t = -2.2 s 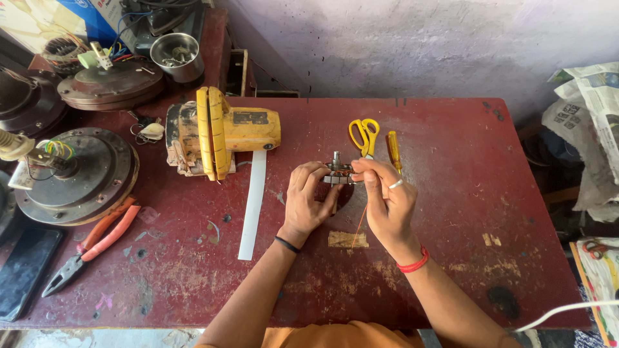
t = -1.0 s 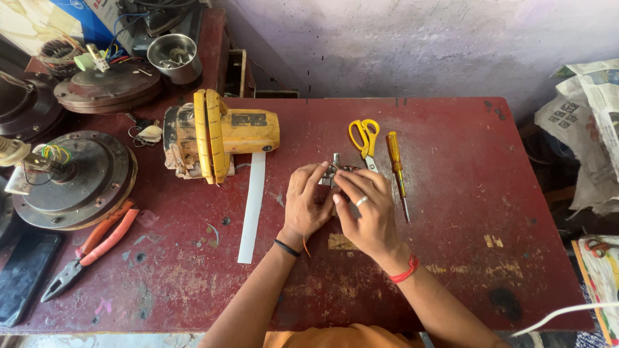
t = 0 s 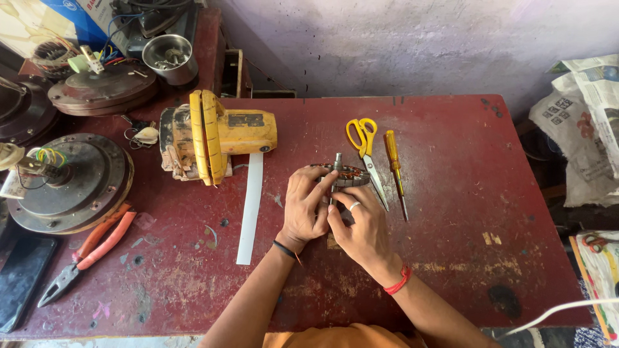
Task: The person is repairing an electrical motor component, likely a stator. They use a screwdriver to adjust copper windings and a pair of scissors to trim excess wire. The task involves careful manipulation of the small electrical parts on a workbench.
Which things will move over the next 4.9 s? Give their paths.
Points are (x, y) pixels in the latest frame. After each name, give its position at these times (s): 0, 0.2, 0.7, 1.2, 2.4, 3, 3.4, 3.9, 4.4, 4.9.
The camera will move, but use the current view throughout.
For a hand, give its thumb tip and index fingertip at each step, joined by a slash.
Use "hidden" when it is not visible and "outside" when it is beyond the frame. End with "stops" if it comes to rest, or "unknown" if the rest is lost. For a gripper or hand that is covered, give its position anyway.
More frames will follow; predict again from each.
thin copper wire strand: (298, 259) (301, 258) (301, 259) (302, 258) (308, 249) (313, 245) (308, 256) (305, 262) (308, 262) (310, 267)
left hand: (328, 204)/(334, 171) (324, 203)/(328, 170) (321, 202)/(330, 173) (324, 202)/(328, 169) (323, 204)/(325, 172) (327, 192)/(321, 171) (334, 188)/(324, 171) (332, 191)/(327, 173) (328, 191)/(325, 173) (328, 178)/(334, 169)
right hand: (332, 206)/(337, 194) (332, 203)/(330, 195) (331, 199)/(330, 193) (333, 199)/(328, 190) (331, 203)/(326, 192) (334, 209)/(331, 198) (338, 214)/(335, 203) (333, 217)/(336, 217) stops

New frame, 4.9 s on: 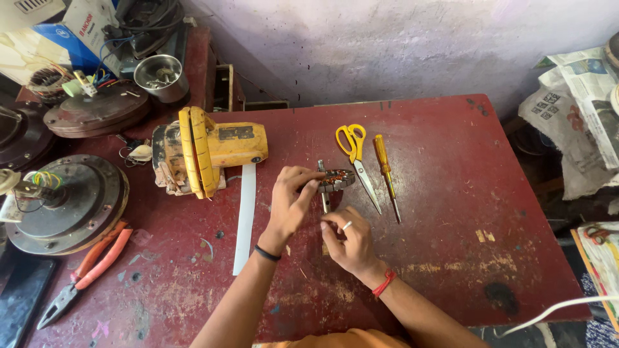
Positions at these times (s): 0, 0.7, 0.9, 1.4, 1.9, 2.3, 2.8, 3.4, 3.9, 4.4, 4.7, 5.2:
thin copper wire strand: (302, 272) (315, 211) (315, 209) hidden hidden hidden (306, 278) (326, 292) (328, 209) (324, 229) (321, 241) (335, 282)
left hand: (315, 184)/(321, 174) (323, 177)/(323, 176) (323, 183)/(326, 177) (313, 175)/(312, 178) (311, 179)/(313, 180) (323, 196)/(328, 181) (330, 198)/(335, 183) (321, 199)/(320, 183) stops
right hand: (323, 222)/(323, 221) (322, 219)/(320, 213) (321, 220)/(318, 209) (319, 223)/(315, 215) (321, 220)/(327, 236) (324, 222)/(327, 231) (326, 246)/(331, 255) (341, 273)/(319, 273) (335, 210)/(338, 200) (334, 224)/(329, 225) (329, 275)/(329, 276) (328, 207)/(322, 203)

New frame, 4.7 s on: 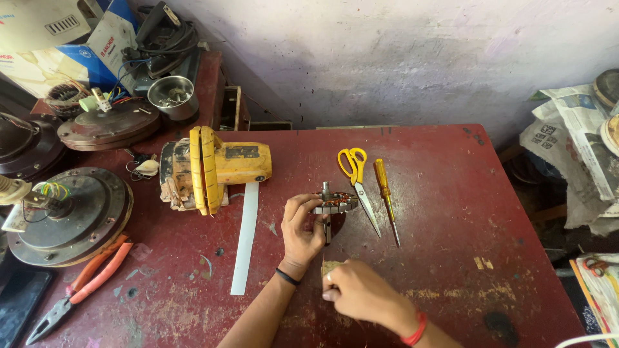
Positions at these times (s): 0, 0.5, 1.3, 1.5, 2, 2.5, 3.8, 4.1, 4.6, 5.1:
thin copper wire strand: (323, 259) (335, 301) (323, 254) (322, 260) hidden hidden (340, 286) (339, 294) (336, 287) (339, 280)
left hand: (322, 214)/(319, 202) (323, 215)/(322, 201) (327, 212)/(322, 200) (328, 212)/(322, 201) (324, 216)/(322, 200) (327, 216)/(322, 199) (330, 216)/(322, 197) (333, 218)/(323, 193) (330, 223)/(328, 200) (326, 219)/(324, 195)
right hand: (330, 294)/(329, 295) (331, 226)/(325, 221) (328, 281)/(328, 279) (325, 282)/(323, 276) (327, 230)/(323, 229) (335, 235)/(333, 239) (333, 203)/(330, 194) (328, 219)/(325, 194) stops

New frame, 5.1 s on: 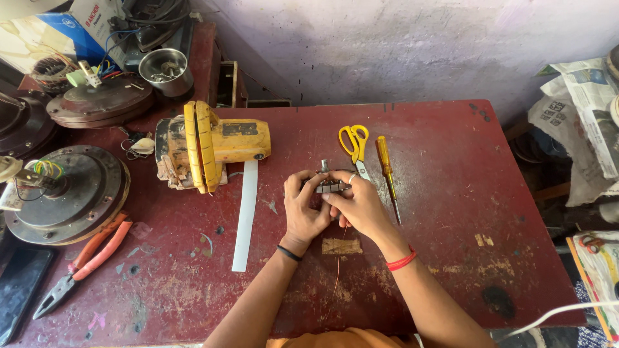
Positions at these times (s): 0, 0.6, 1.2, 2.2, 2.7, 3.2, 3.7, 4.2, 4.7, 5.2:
thin copper wire strand: (339, 259) (340, 259) (332, 208) (323, 239) (326, 224) (321, 238) (327, 267) (348, 256) (339, 220) (343, 214)
right hand: (326, 197)/(327, 176) (324, 199)/(335, 177) (334, 209)/(332, 206) (324, 253)/(326, 252) (323, 235)/(325, 225) (323, 252)/(321, 250) (329, 275)/(326, 271) (344, 213)/(340, 223) (335, 229)/(329, 229) (349, 231)/(357, 242)

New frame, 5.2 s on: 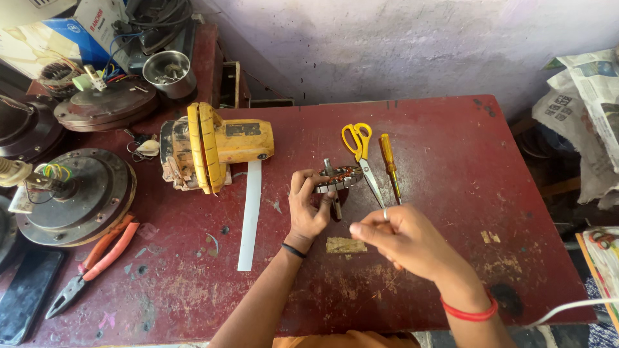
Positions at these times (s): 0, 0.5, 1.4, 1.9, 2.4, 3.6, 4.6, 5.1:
thin copper wire strand: (346, 213) (353, 225) (365, 246) (354, 233) (352, 272) hidden (330, 195) (334, 201)
left hand: (329, 193)/(325, 179) (336, 193)/(328, 173) (335, 194)/(329, 177) (337, 194)/(327, 178) (336, 194)/(324, 179) (325, 200)/(326, 173) (322, 205)/(327, 175) (327, 199)/(326, 177)
right hand: (353, 230)/(361, 241) (342, 210)/(342, 200) (359, 175)/(352, 174) (350, 163)/(347, 163) (345, 190)/(342, 188) (333, 182)/(333, 177) (332, 201)/(333, 200) (336, 208)/(336, 207)

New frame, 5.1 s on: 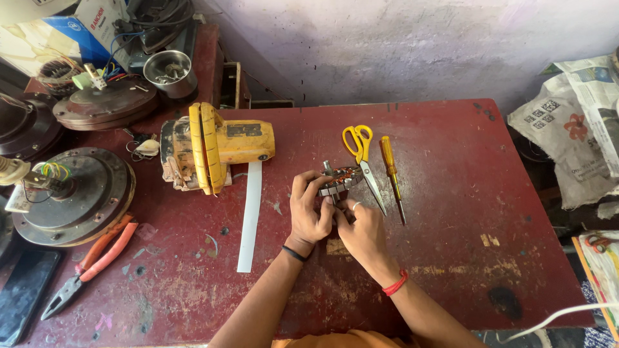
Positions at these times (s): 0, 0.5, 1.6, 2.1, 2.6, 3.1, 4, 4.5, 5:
thin copper wire strand: (335, 202) (339, 207) hidden (358, 274) (350, 244) (337, 252) (338, 253) (338, 254) (333, 248)
right hand: (336, 209)/(336, 209) (335, 229)/(338, 229) (326, 206)/(326, 200) (354, 208)/(352, 212) (346, 184)/(343, 187) (334, 199)/(326, 183) (329, 202)/(329, 184) (326, 209)/(329, 179) (334, 207)/(347, 193)

